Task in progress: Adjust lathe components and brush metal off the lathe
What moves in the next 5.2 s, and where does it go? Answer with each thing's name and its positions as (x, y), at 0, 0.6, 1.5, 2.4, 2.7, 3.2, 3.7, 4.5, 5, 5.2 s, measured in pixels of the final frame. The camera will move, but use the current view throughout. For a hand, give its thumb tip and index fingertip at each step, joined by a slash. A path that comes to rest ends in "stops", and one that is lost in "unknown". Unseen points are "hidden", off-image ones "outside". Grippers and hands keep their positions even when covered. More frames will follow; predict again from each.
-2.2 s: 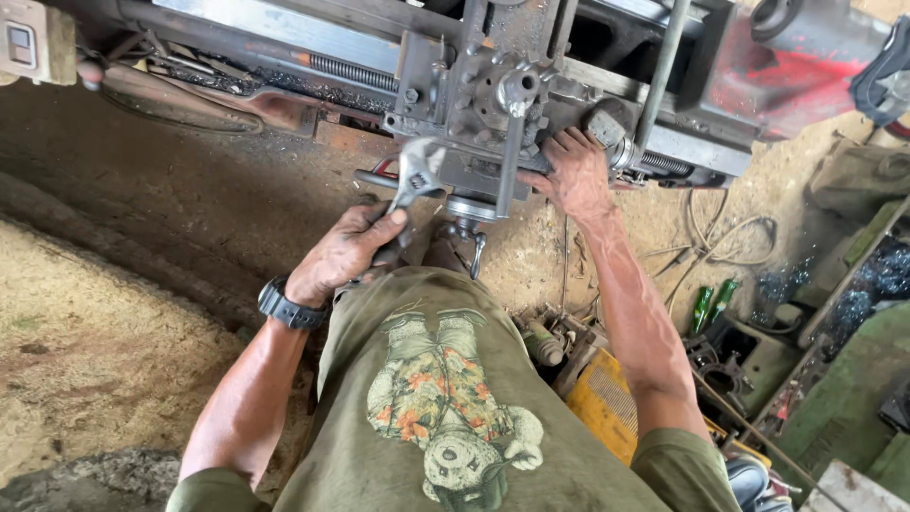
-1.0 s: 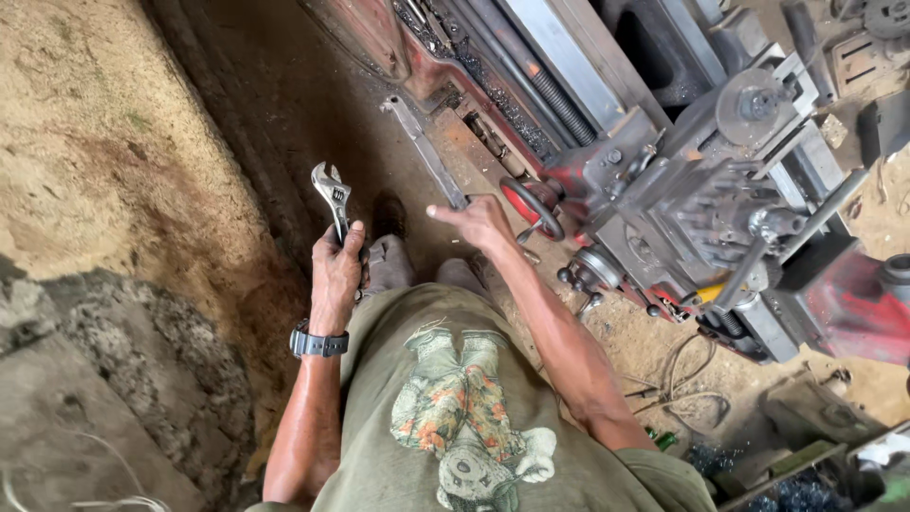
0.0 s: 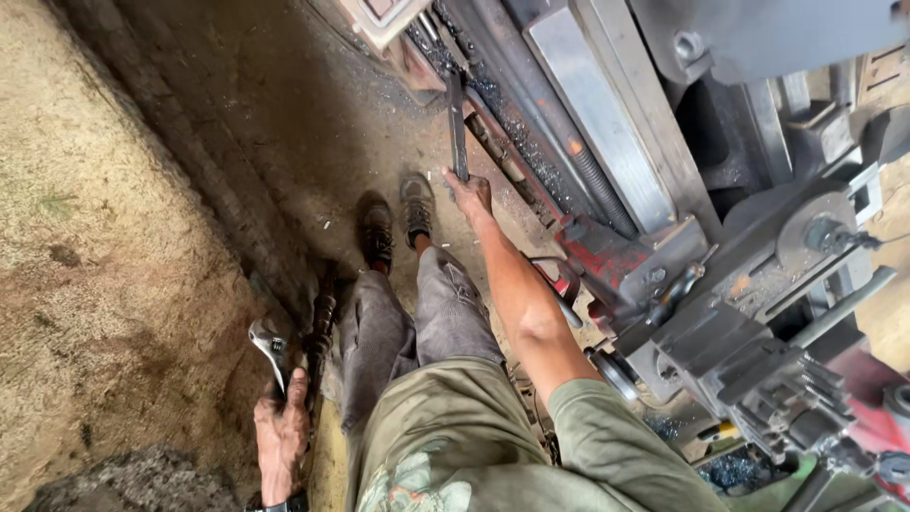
silver adjustable wrench: (276, 366) (315, 355) (319, 342) (535, 377) (625, 472) outside (756, 470) (720, 445) stops
long dark steel tool bar: (456, 128) (441, 89) (425, 57) hidden hidden hidden hidden hidden hidden hidden
yellow-handled brush: (724, 430) (724, 430) (724, 430) (724, 430) (724, 430) (724, 430) (691, 450) (444, 139) (425, 49) (423, 57)
left hand: (300, 378)/(309, 381) (334, 372)/(341, 378) (341, 361)/(342, 370) (495, 401)/(499, 382) (588, 499)/(577, 465) (752, 502)/(703, 463) (700, 492)/(661, 486) (448, 161)/(460, 177) (442, 97)/(443, 109) (437, 110)/(416, 85)
right hand: (439, 169)/(449, 188) (436, 132)/(462, 157) (423, 62)/(447, 57) (547, 430)/(526, 392) (636, 497)/(621, 474) outside (763, 453)/(766, 443) outside/(837, 476) (814, 483)/(793, 475) (812, 481)/(778, 474)

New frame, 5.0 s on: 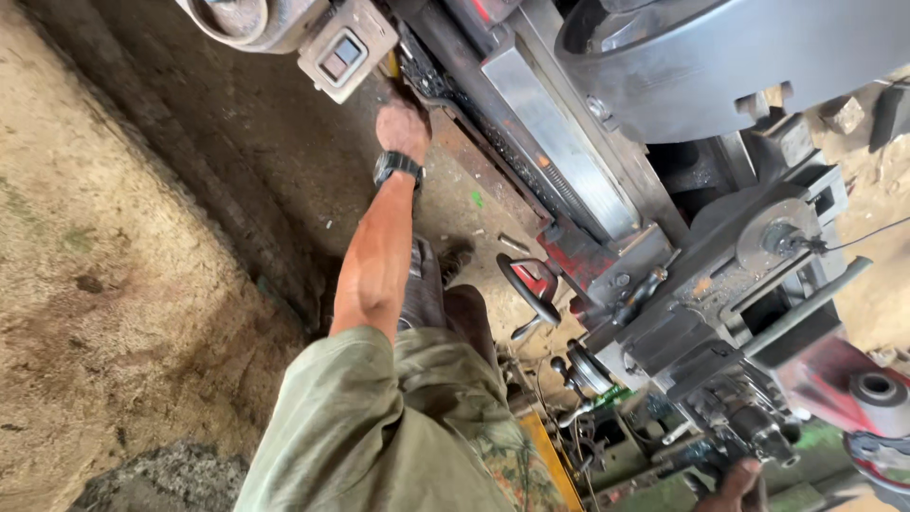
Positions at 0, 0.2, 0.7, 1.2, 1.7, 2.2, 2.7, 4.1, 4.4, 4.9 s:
yellow-handled brush: (391, 65) (389, 73) (394, 72) (398, 72) (402, 71) (487, 158) (479, 145) (503, 187) (524, 196) (413, 74)
left hand: (407, 114)/(411, 123) (404, 126)/(381, 105) (383, 113)/(382, 117) (385, 111)/(382, 111) (425, 122)/(414, 104) (474, 187)/(467, 194) (475, 157)/(469, 166) (495, 205)/(483, 216) (502, 208)/(484, 218) (418, 114)/(396, 84)
right hand: (752, 471)/(740, 461) (747, 469)/(724, 461) (745, 467)/(725, 465) (744, 468)/(728, 466) (740, 466)/(734, 463) (743, 466)/(726, 464) (737, 466)/(726, 467) (735, 463)/(722, 471) (728, 464)/(719, 467) (728, 459)/(715, 472)

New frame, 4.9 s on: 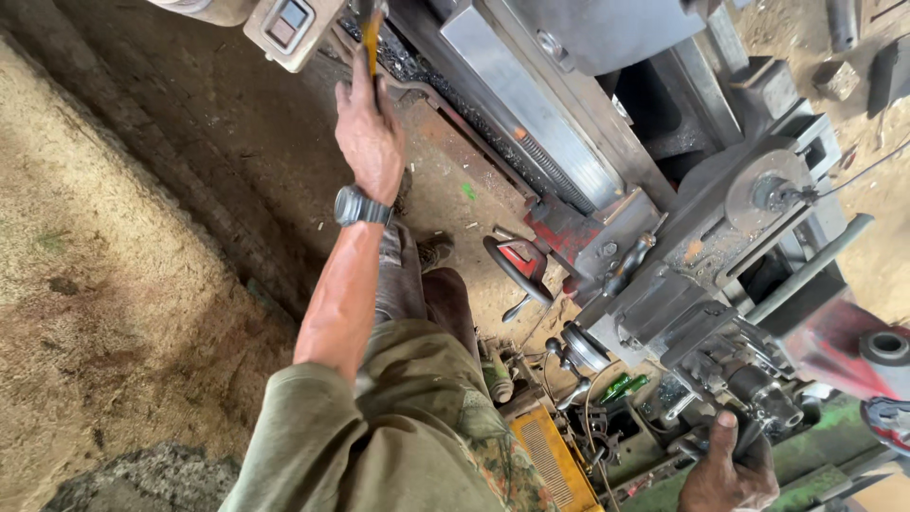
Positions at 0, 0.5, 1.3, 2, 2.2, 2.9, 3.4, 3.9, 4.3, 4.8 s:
yellow-handled brush: (371, 34) (405, 28) (404, 30) (411, 43) (464, 106) (472, 166) (367, 57) (481, 167) (425, 87) (415, 89)
left hand: (382, 79)/(356, 47) (424, 60)/(406, 31) (421, 82)/(406, 43) (434, 90)/(424, 41) (443, 146)/(473, 106) (465, 174)/(469, 165) (380, 73)/(374, 63) (469, 176)/(476, 172) (437, 127)/(421, 92) (423, 106)/(433, 85)
right hand: (730, 421)/(719, 438) (729, 421)/(725, 429) (728, 417)/(730, 421) (722, 415)/(724, 423) (723, 416)/(719, 433) (719, 417)/(726, 429) (721, 418)/(724, 432) (712, 413)/(717, 424) stops

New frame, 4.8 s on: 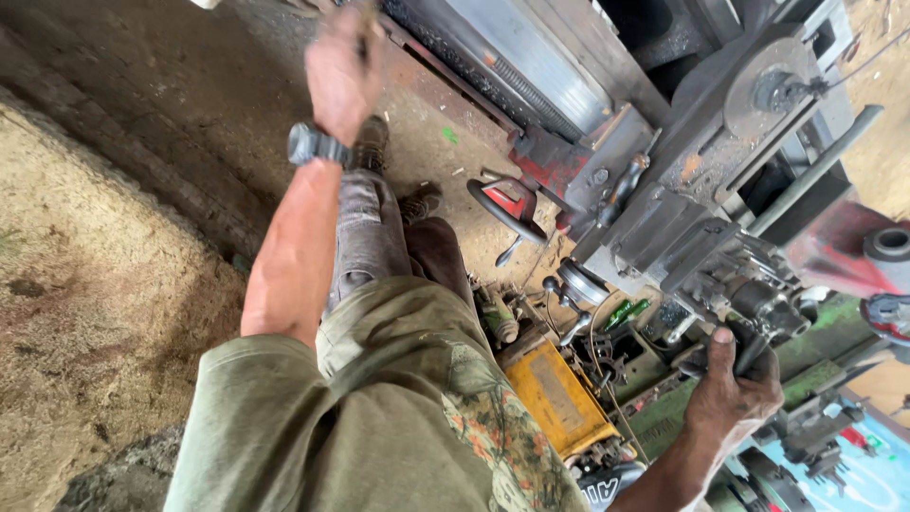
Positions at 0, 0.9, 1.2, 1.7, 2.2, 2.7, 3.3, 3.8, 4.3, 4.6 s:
yellow-handled brush: (368, 20) (630, 97) (598, 44) outside outside outside (299, 236) (430, 213) (658, 242) (665, 241)
left hand: (381, 40)/(388, 13) (649, 101)/(635, 76) (618, 37)/(598, 39) outside outside (399, 16)/outside (314, 232)/(286, 230) (424, 240)/(419, 220) (622, 279)/(646, 251) (625, 275)/(644, 248)
right hand: (726, 338)/(727, 353) (735, 337)/(732, 346) (733, 339)/(739, 344) (733, 337)/(731, 351) (734, 337)/(725, 363) (751, 351)/(748, 354) (790, 385)/(759, 345) (719, 414)/(674, 387) (533, 391)/(532, 386) (524, 390)/(521, 384)

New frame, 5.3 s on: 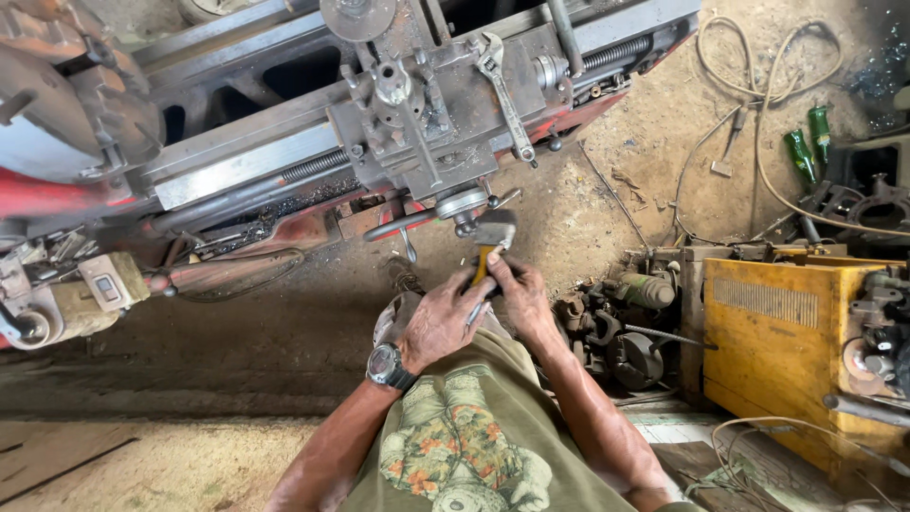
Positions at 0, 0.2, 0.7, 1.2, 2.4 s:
yellow-handled brush: (488, 253) (484, 248) (433, 265) (568, 131) outside
left hand: (486, 314)/(494, 288) (487, 330)/(481, 278) (416, 317)/(398, 299) (285, 146)/(286, 139) outside
right hand: (488, 261)/(479, 284) (486, 264)/(483, 285) (441, 275)/(436, 277) (566, 159)/(564, 165) outside

